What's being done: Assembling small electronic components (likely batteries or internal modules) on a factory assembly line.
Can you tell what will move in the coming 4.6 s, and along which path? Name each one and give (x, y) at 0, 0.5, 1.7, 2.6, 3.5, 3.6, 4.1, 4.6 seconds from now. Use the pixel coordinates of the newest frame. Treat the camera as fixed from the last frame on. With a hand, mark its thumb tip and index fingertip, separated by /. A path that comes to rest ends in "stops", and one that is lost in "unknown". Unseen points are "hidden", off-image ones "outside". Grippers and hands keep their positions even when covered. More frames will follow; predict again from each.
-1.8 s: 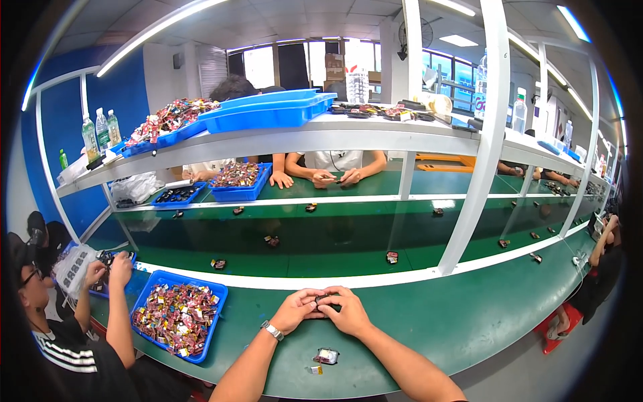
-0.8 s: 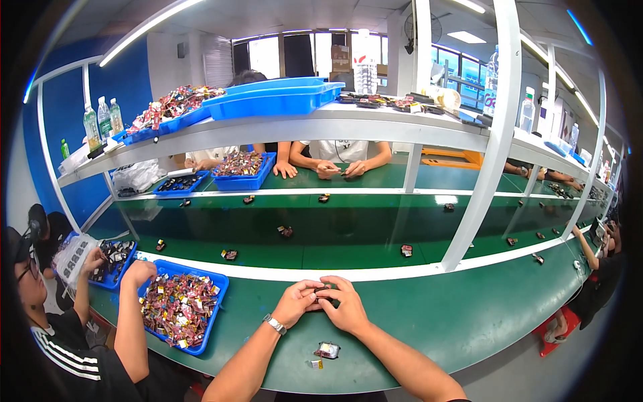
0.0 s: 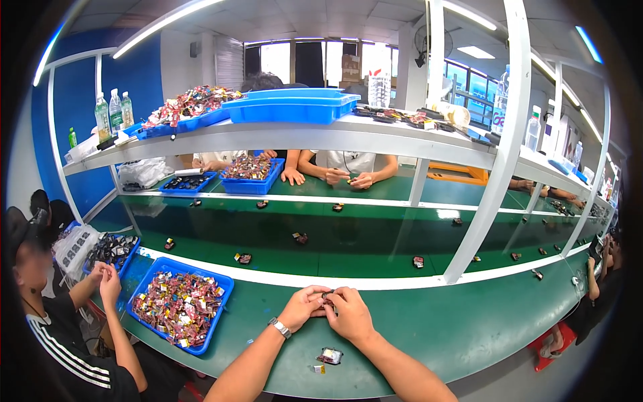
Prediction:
right hand: (329, 305)/(329, 299) (334, 304)/(332, 300) (330, 304)/(329, 298) (333, 303)/(330, 299) (327, 307)/(324, 298) (326, 306)/(324, 297) (348, 258)/(361, 246) (353, 255)/(361, 234)

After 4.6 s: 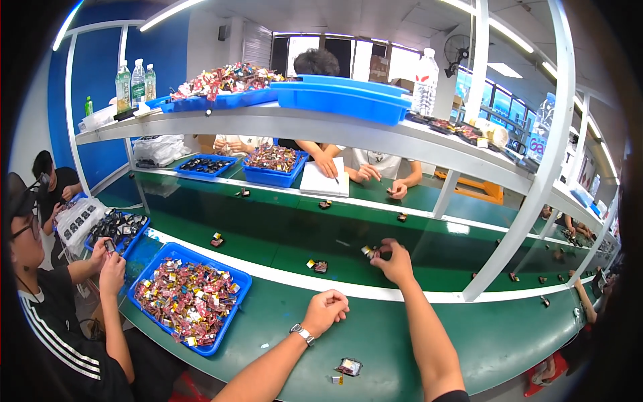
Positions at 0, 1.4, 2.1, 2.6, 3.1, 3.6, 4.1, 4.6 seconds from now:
small black module with battery: (372, 253) (373, 317) (380, 319) (377, 324) (379, 317) (380, 318) (383, 310) (383, 310)
left hand: (345, 302)/(346, 303) (345, 305)/(352, 301) (348, 314)/(354, 304) (346, 312)/(349, 308) (344, 310)/(349, 302) (343, 308)/(347, 301) stops
right hand: (375, 262)/(385, 242) (354, 320)/(352, 315) (354, 321)/(354, 316) (353, 318)/(352, 315) (352, 318)/(350, 312) stops

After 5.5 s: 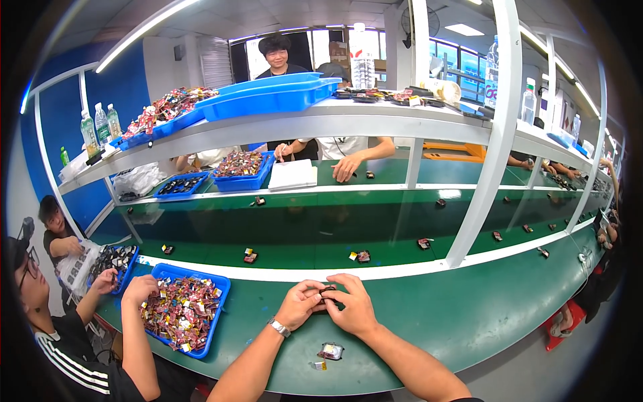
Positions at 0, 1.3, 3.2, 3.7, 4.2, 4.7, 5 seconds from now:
small black module with battery: (328, 291) (320, 289) (346, 261) stops
small black module with battery: (362, 256) (362, 256) (396, 254) (355, 282) (317, 306) stops
right hand: (330, 301)/(326, 294) (329, 297)/(328, 292) (398, 261)/(413, 248) (357, 287)/(368, 263) (336, 310)/(328, 286) (333, 308)/(331, 301) (333, 310)/(332, 304)

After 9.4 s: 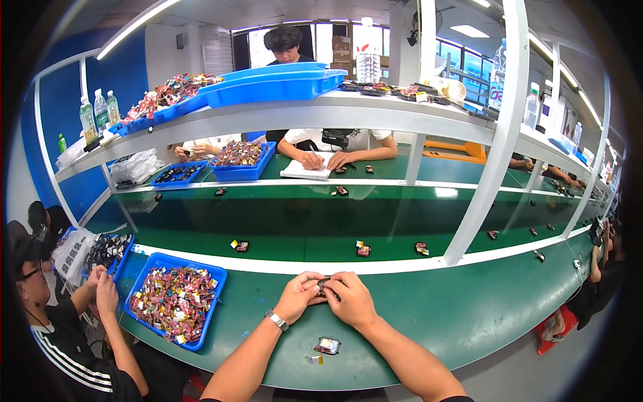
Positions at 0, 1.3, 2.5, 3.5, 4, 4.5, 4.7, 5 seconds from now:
small black module with battery: (323, 286) (342, 251) (413, 249) stops
small black module with battery: (363, 249) (363, 249) (316, 303) (327, 295) stops
right hand: (329, 290)/(328, 285) (336, 256)/(344, 245) (337, 301)/(330, 282) (332, 301)/(331, 298) (327, 300)/(327, 296) (327, 300)/(324, 293) stops

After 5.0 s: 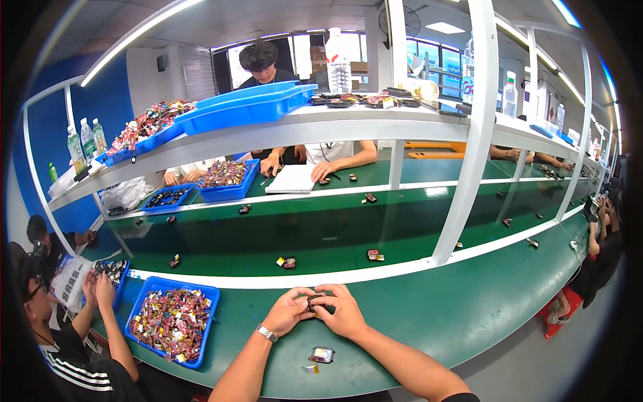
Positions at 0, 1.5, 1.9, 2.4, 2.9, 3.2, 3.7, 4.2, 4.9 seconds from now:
small black module with battery: (314, 301) (310, 301) (311, 302) (312, 293) (336, 273) (352, 259) stops
small black module with battery: (288, 263) (288, 263) (288, 263) (288, 263) (288, 263) (314, 268) (302, 303) (307, 300) (311, 303)
left hand: (308, 301)/(313, 294) (310, 299)/(316, 291) (311, 300)/(317, 293) (309, 296)/(310, 283) (304, 291)/(306, 284) (299, 288)/(302, 285) (309, 293)/(320, 291) (311, 297)/(320, 288) (314, 299)/(319, 290)
right hand: (318, 308)/(313, 301) (320, 304)/(318, 298) (320, 303)/(320, 298) (320, 294)/(323, 283) (324, 267)/(338, 253) (327, 274)/(336, 258) (320, 307)/(319, 281) (321, 299)/(320, 293) (322, 303)/(322, 298)

